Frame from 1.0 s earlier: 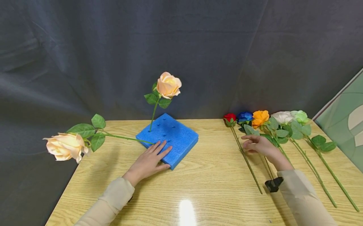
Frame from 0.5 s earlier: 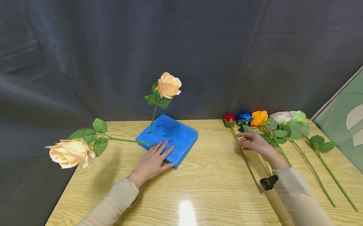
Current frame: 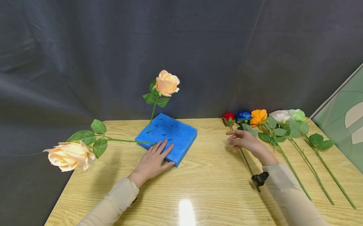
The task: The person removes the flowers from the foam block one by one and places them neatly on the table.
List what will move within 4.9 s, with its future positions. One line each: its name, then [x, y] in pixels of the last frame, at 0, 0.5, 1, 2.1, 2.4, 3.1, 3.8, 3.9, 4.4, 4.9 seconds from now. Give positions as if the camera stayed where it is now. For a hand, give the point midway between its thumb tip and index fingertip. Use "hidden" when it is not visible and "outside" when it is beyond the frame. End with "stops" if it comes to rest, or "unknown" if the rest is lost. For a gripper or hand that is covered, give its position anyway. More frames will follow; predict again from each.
pale peach rose: [106, 139] [106, 139] [106, 139] [106, 139] [106, 139] [108, 142] [113, 136] [117, 133] [150, 111] [189, 116]
left hand: [178, 154] [161, 159] [146, 152] [151, 140] [151, 139] [149, 141] stops
right hand: [232, 137] [221, 138] [210, 136] [168, 140] [163, 140] [153, 143] [149, 144] [149, 143] [159, 138] [170, 134]

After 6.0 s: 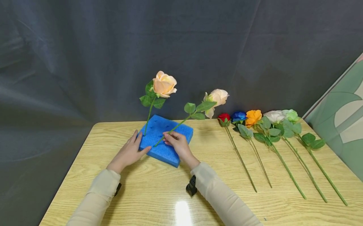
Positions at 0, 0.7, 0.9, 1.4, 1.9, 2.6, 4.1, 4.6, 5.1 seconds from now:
pale peach rose: [190, 116] [188, 114] [188, 115] [194, 110] [205, 108] [216, 122] [215, 136] [212, 138] [211, 140]
left hand: [150, 139] [149, 142] [148, 145] [147, 147] [146, 142] [149, 143] stops
right hand: [168, 135] [168, 135] [168, 134] [176, 132] [195, 136] [221, 151] [227, 160] stops

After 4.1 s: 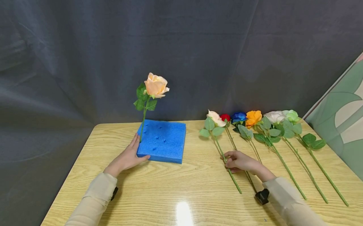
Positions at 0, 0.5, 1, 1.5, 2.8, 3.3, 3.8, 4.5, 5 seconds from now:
peach rose: [146, 104] [146, 104] [146, 104] [146, 104] [146, 104] [146, 104] [146, 104] [154, 112] [158, 111]
right hand: [227, 161] [227, 160] [227, 160] [215, 142] [162, 128] [154, 129] stops

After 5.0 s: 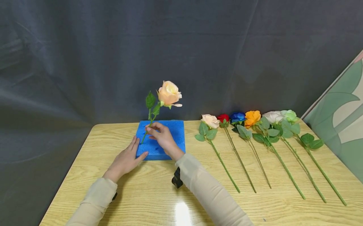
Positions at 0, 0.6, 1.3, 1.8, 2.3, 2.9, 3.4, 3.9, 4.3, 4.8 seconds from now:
peach rose: [158, 110] [162, 112] [155, 118] [159, 115] [177, 104] [195, 103] [201, 107] [202, 111] [200, 117] [199, 122]
blue foam block: [161, 139] [160, 139] [153, 142] hidden hidden hidden [154, 141] stops
right hand: [150, 129] [153, 127] [146, 133] [148, 131] [167, 120] [190, 122] [200, 128] [204, 132] [204, 134] [204, 139]

